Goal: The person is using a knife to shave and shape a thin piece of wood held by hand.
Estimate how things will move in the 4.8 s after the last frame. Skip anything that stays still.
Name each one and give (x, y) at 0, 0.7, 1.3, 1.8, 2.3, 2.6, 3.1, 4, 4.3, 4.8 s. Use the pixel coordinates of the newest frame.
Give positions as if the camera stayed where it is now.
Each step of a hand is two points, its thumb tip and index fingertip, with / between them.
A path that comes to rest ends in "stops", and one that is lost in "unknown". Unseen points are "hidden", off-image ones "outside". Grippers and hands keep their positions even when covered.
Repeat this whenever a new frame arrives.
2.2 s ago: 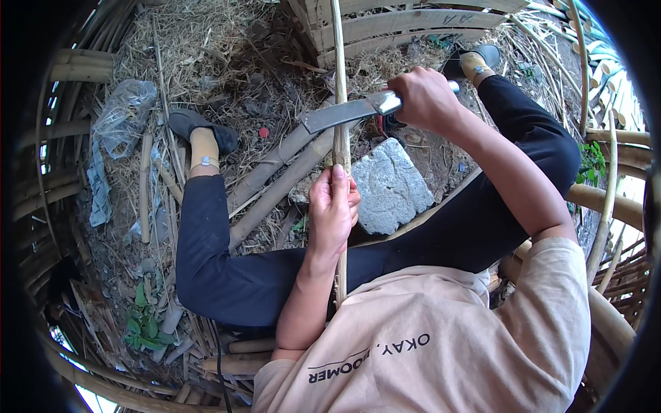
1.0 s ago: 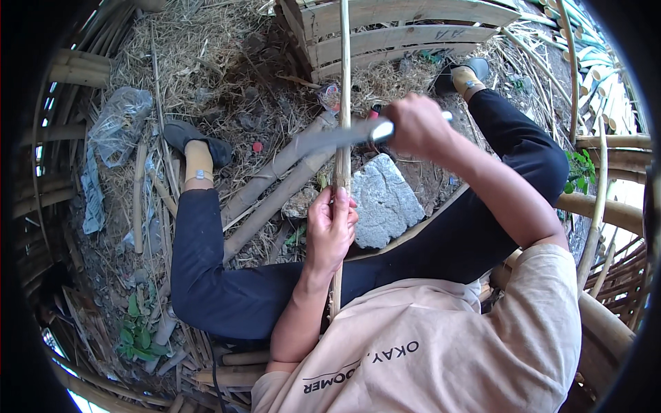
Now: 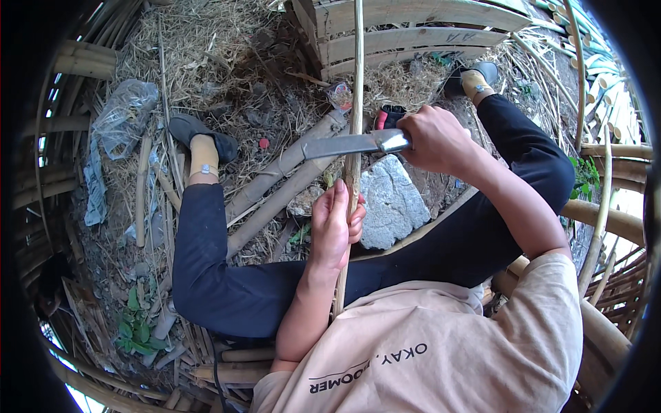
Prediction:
long steel knife: (374, 141) (374, 154) (377, 144) (380, 122) (375, 122) (442, 50) (403, 91) (398, 98) (403, 94) (399, 98)
long thin wooden stick: (353, 158) (354, 163) (357, 161) (359, 157) (352, 158) (351, 155) (374, 155) (376, 157) (385, 146) (382, 148)
left hand: (337, 180)/(359, 200) (337, 183)/(360, 200) (349, 188)/(366, 201) (350, 186)/(367, 201) (343, 190)/(360, 203) (343, 187)/(360, 201) (356, 187)/(377, 204) (369, 191)/(384, 204) (259, 92)/(245, 98) (196, 167)/(187, 165)
right hand: (407, 147)/(410, 138) (406, 154)/(408, 148) (406, 147)/(403, 138) (410, 123)/(409, 117) (398, 120)/(397, 114) (440, 64)/(447, 70) (399, 106)/(416, 109) (386, 130)/(376, 113) (386, 130)/(379, 117) (385, 133)/(378, 122)

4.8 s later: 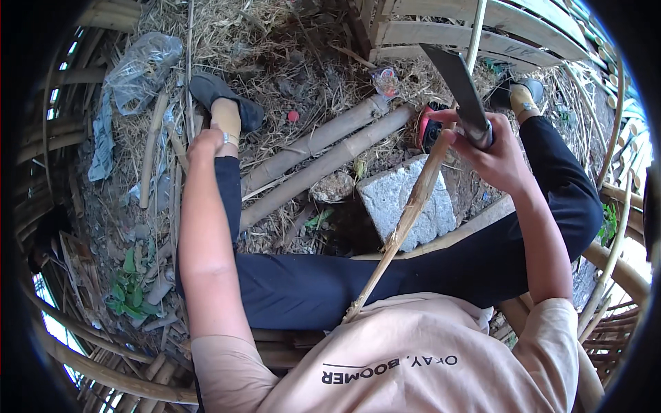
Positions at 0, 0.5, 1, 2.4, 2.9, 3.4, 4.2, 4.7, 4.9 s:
long steel knife: (468, 105) (470, 110) (472, 114) (457, 117) (457, 117) (446, 112) (431, 134) (409, 149) (409, 149)
long thin wooden stick: (438, 153) (441, 156) (446, 154) (440, 160) (440, 162) (431, 164) (392, 153) (401, 166) (401, 166)
left hand: (218, 129)/(209, 125) (249, 119)/(241, 95) (245, 122)/(244, 97) (240, 122)/(221, 104) (244, 118)/(224, 104) (369, 158)/(371, 161) (370, 171)/(391, 167) (386, 180)/(407, 183) (385, 179)/(406, 182)
right hand: (446, 139)/(439, 123) (446, 140)/(440, 121) (449, 143)/(444, 121) (449, 145)/(444, 120) (446, 144)/(441, 119) (444, 141)/(438, 113) (444, 149)/(444, 129) (438, 161)/(442, 153) (437, 161)/(441, 154)

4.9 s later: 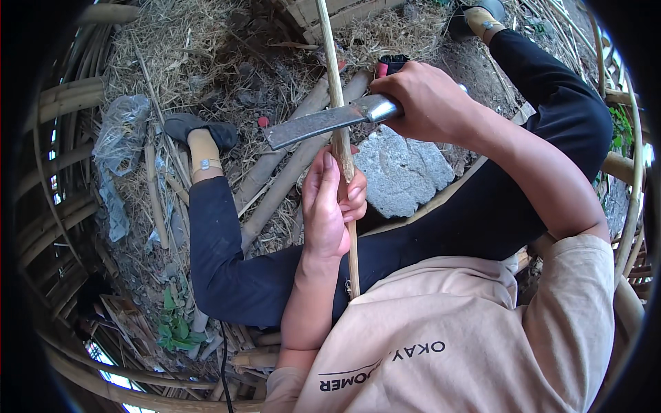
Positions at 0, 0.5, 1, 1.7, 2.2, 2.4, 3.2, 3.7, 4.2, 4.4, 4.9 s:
long steel knife: (353, 114) (352, 114) (359, 53) (353, 83) (382, 3) outside (370, 47) (351, 106) (378, 12) outside outside
long thin wooden stick: (341, 134) (341, 135) (343, 128) (340, 129) (342, 124) (347, 125) (347, 128) (341, 133) (340, 129) (354, 132) (334, 131)
left hand: (327, 154)/(355, 149) (329, 155)/(356, 151) (334, 159)/(361, 156) (330, 158)/(356, 155) (334, 160)/(359, 159) (337, 162)/(364, 159) (338, 161)/(365, 158) (325, 160)/(360, 157) (332, 163)/(358, 165) (338, 166)/(369, 167) (312, 162)/(352, 160)
right hand: (388, 114)/(390, 105) (391, 111)/(392, 104) (400, 60)/(395, 51) (392, 86)/(391, 79) (423, 19)/(420, 10) (431, 8)/(433, 2) (406, 50)/(401, 40) (394, 97)/(391, 89) (411, 24)/(410, 18) (419, 7)/(431, 7) outside/(450, 8)

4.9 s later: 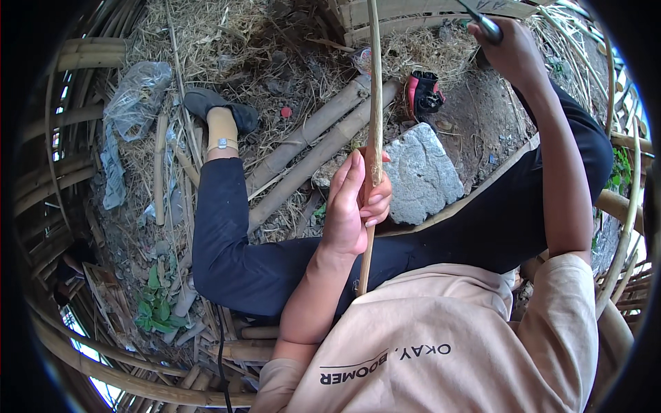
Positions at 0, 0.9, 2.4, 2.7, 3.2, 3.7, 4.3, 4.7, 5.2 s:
long steel knife: (478, 18) (395, 108) (394, 74) (442, 17) (381, 115) (395, 71) (384, 127) (403, 65) (407, 68)
left hand: (350, 152)/(387, 158) (348, 150)/(387, 151) (367, 157)/(387, 156) (370, 160)/(392, 161) (353, 154)/(376, 150) (357, 157)/(378, 157) (354, 154)/(378, 153) (358, 153)/(382, 155) (359, 153)/(384, 153)
right hand: (466, 28)/(487, 39) (434, 117)/(435, 101) (430, 82)/(426, 71) (462, 36)/(466, 38) (425, 113)/(420, 107) (438, 66)/(434, 60) (423, 121)/(417, 114) (440, 67)/(436, 61) (431, 78)/(428, 72)

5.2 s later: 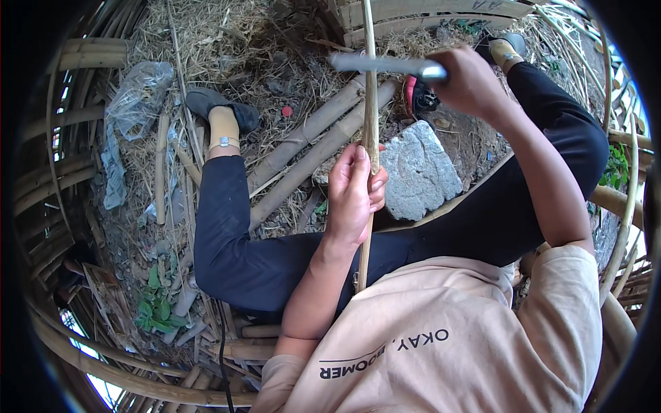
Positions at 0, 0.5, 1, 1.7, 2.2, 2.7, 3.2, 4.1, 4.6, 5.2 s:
long steel knife: (406, 66) (415, 28) (405, 75) (455, 20) (389, 91) (383, 96) (391, 53) (397, 69) (393, 62) (382, 81)
long thin wooden stick: (371, 122) (372, 123) (375, 123) (394, 125) (370, 120) (368, 123) (368, 115) (373, 118) (372, 120) (364, 119)
left hand: (361, 147)/(384, 148) (364, 152)/(385, 155) (356, 149)/(385, 154) (373, 155)/(396, 158) (354, 147)/(382, 149) (357, 148)/(380, 148) (355, 144)/(377, 146) (362, 146)/(382, 149) (362, 147)/(380, 152) (356, 147)/(377, 150)
right hand: (430, 75)/(427, 70) (451, 44)/(449, 40) (437, 86)/(429, 79) (450, 39)/(460, 43) (422, 99)/(419, 94) (419, 105)/(417, 98) (429, 76)/(430, 69) (433, 83)/(433, 77) (427, 78)/(425, 69) (423, 84)/(419, 74)

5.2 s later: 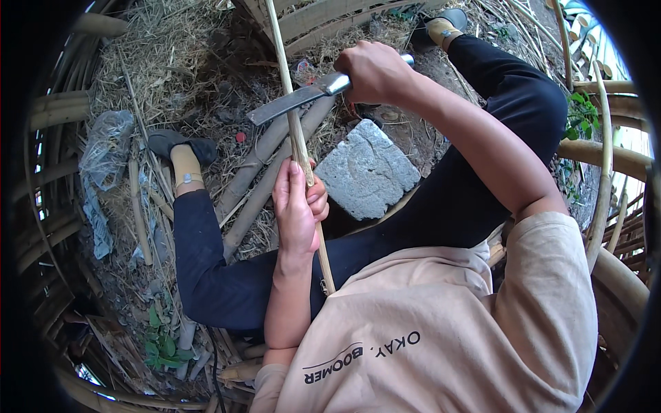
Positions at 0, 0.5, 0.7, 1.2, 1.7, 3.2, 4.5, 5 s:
long steel knife: (315, 91) (349, 25) (365, 14) (336, 64) (329, 89) (323, 79) (330, 91) (347, 64)
long thin wooden stick: (297, 134) (306, 133) (299, 132) (304, 136) (302, 142) (305, 134) (307, 131) (313, 133)
right hand: (356, 84)/(351, 75) (370, 39)/(380, 37) (375, 36)/(385, 35) (367, 73)/(362, 66) (359, 83)/(356, 76) (335, 90)/(355, 86) (348, 95)/(359, 90) (372, 76)/(368, 67)

